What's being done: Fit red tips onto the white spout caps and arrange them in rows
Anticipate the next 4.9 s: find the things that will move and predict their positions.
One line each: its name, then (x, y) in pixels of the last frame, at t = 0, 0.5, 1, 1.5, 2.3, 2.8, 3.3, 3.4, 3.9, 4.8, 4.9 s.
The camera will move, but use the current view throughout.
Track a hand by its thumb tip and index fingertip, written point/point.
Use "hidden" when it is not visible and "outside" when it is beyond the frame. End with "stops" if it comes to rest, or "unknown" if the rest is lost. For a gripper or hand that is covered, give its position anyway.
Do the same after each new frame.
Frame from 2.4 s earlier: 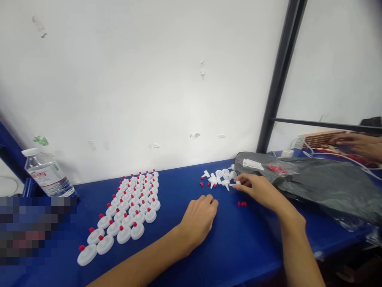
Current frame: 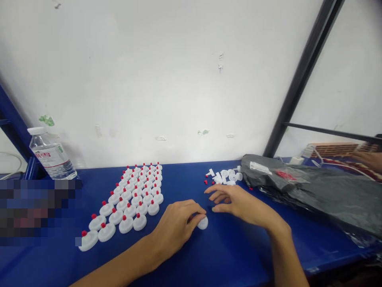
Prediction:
white spout cap: (203, 222) (167, 222) (155, 218) stops
white spout cap: hidden hidden hidden hidden hidden hidden hidden hidden (239, 172) (222, 184) (216, 189)
left hand: (203, 215)/(208, 218) (163, 213)/(164, 221) (149, 211)/(151, 216) (168, 189)/(166, 193) (177, 193)/(176, 197) (219, 184)/(217, 176) (223, 175)/(220, 177) (227, 171)/(224, 177) (235, 182)/(236, 185) (208, 189)/(211, 187) (202, 181)/(203, 179)
right hand: (213, 210)/(205, 194) (216, 195)/(210, 191) (220, 189)/(215, 189) (220, 188)/(215, 188) (232, 180)/(228, 181) (244, 175)/(241, 177) (241, 176)/(231, 171) (238, 179)/(227, 169) (237, 174)/(235, 170) (221, 186)/(218, 177) (216, 192)/(214, 184)

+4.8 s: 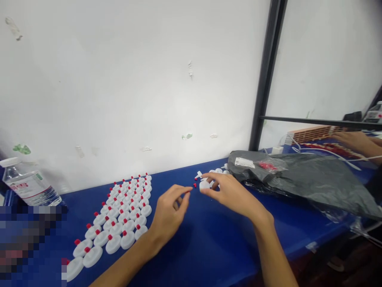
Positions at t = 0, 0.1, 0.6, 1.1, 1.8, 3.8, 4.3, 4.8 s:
white spout cap: (205, 186) (200, 192) (196, 198) (193, 197) (193, 198) hidden outside (63, 286)
small red tip: hidden (185, 185) (187, 187) (190, 188) (192, 192) hidden (54, 284) (53, 283)
left hand: (191, 194)/(195, 191) (185, 187)/(187, 184) (192, 191)/(194, 189) (190, 194)/(193, 185) (198, 203)/(195, 184) unknown
right hand: (203, 188)/(201, 180) (198, 195)/(197, 187) (194, 201)/(192, 197) (192, 200)/(187, 186) (193, 198)/(186, 178) (203, 196)/(197, 185) (210, 186)/(204, 180) (223, 185)/(217, 180)

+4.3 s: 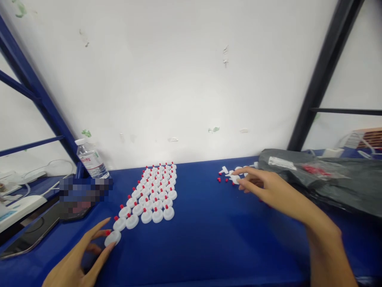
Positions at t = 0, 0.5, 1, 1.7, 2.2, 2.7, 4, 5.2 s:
white spout cap: hidden (246, 180) (251, 187) (260, 170) (259, 170) (251, 172) (229, 183) (170, 235)
right hand: (238, 180)/(231, 174) (252, 183)/(244, 176) (257, 189)/(255, 186) (260, 174)/(261, 175) (259, 174)/(260, 175) (253, 174)/(254, 171) (229, 189)/(225, 179) (247, 181)/(241, 165)

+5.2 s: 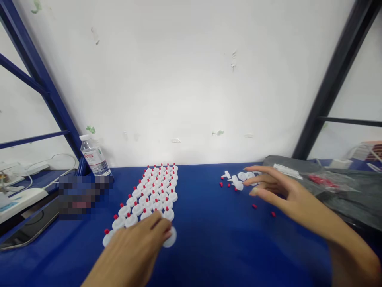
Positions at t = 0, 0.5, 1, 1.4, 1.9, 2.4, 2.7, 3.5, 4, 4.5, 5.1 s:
white spout cap: (169, 237) (151, 236) (127, 235) stops
white spout cap: hidden hidden hidden hidden hidden (269, 175) (283, 173) (262, 180) (239, 197) (235, 192) (223, 210)
small red tip: hidden hidden hidden hidden hidden hidden hidden hidden (229, 191) (229, 192) (194, 204)
right hand: (253, 188)/(247, 171) (256, 182)/(249, 174) (281, 194)/(260, 182) (283, 194)/(262, 184) (276, 185)/(261, 183) (267, 179)/(259, 173) (281, 171)/(278, 169) (262, 179)/(260, 178) (240, 198)/(238, 195) (237, 197)/(231, 190) (251, 200)/(240, 185)

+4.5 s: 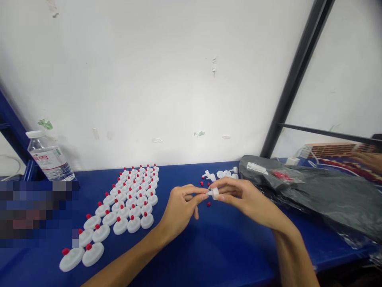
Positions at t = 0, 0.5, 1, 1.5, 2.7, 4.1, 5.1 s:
white spout cap: (214, 193) (202, 212) (154, 229) (117, 242) (111, 244) stops
white spout cap: hidden hidden hidden (235, 178) (222, 176) (201, 214) (129, 238)
small red tip: (208, 193) (174, 208) (143, 222) (112, 236) (109, 236) stops
small red tip: (208, 204) (208, 204) (208, 204) (208, 204) hidden hidden (126, 231)
left hand: (208, 193)/(210, 194) (193, 209)/(197, 212) unknown
right hand: (215, 197)/(210, 191) (227, 199)/(218, 185) (234, 197)/(224, 182) (238, 185)/(229, 182) (220, 177)/(219, 176) (216, 183)/(213, 174) (244, 170)/(240, 169)

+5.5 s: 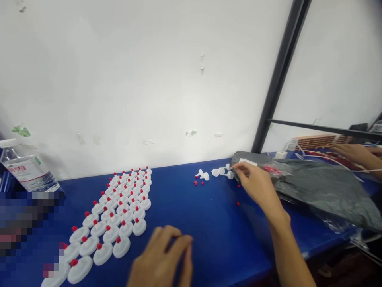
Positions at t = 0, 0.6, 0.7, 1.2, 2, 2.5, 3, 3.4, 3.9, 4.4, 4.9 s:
white spout cap: (230, 175) (229, 174) (229, 173) (211, 183) (201, 189) (198, 191) (189, 225) (150, 244) (141, 240) (138, 243) (138, 243)
small red tip: (238, 203) (223, 200) (220, 199) (205, 196) (195, 186) hidden hidden hidden hidden (137, 235) (137, 235)
right hand: (239, 168)/(232, 167) (229, 175)/(232, 171) (230, 176)/(232, 171) (210, 188)/(211, 180) (200, 194)/(199, 184) (198, 197)/(197, 188) (198, 229)/(188, 208) (203, 206)/(196, 199) (204, 201)/(197, 194) (160, 199)/(164, 188) (131, 216)/(146, 198)

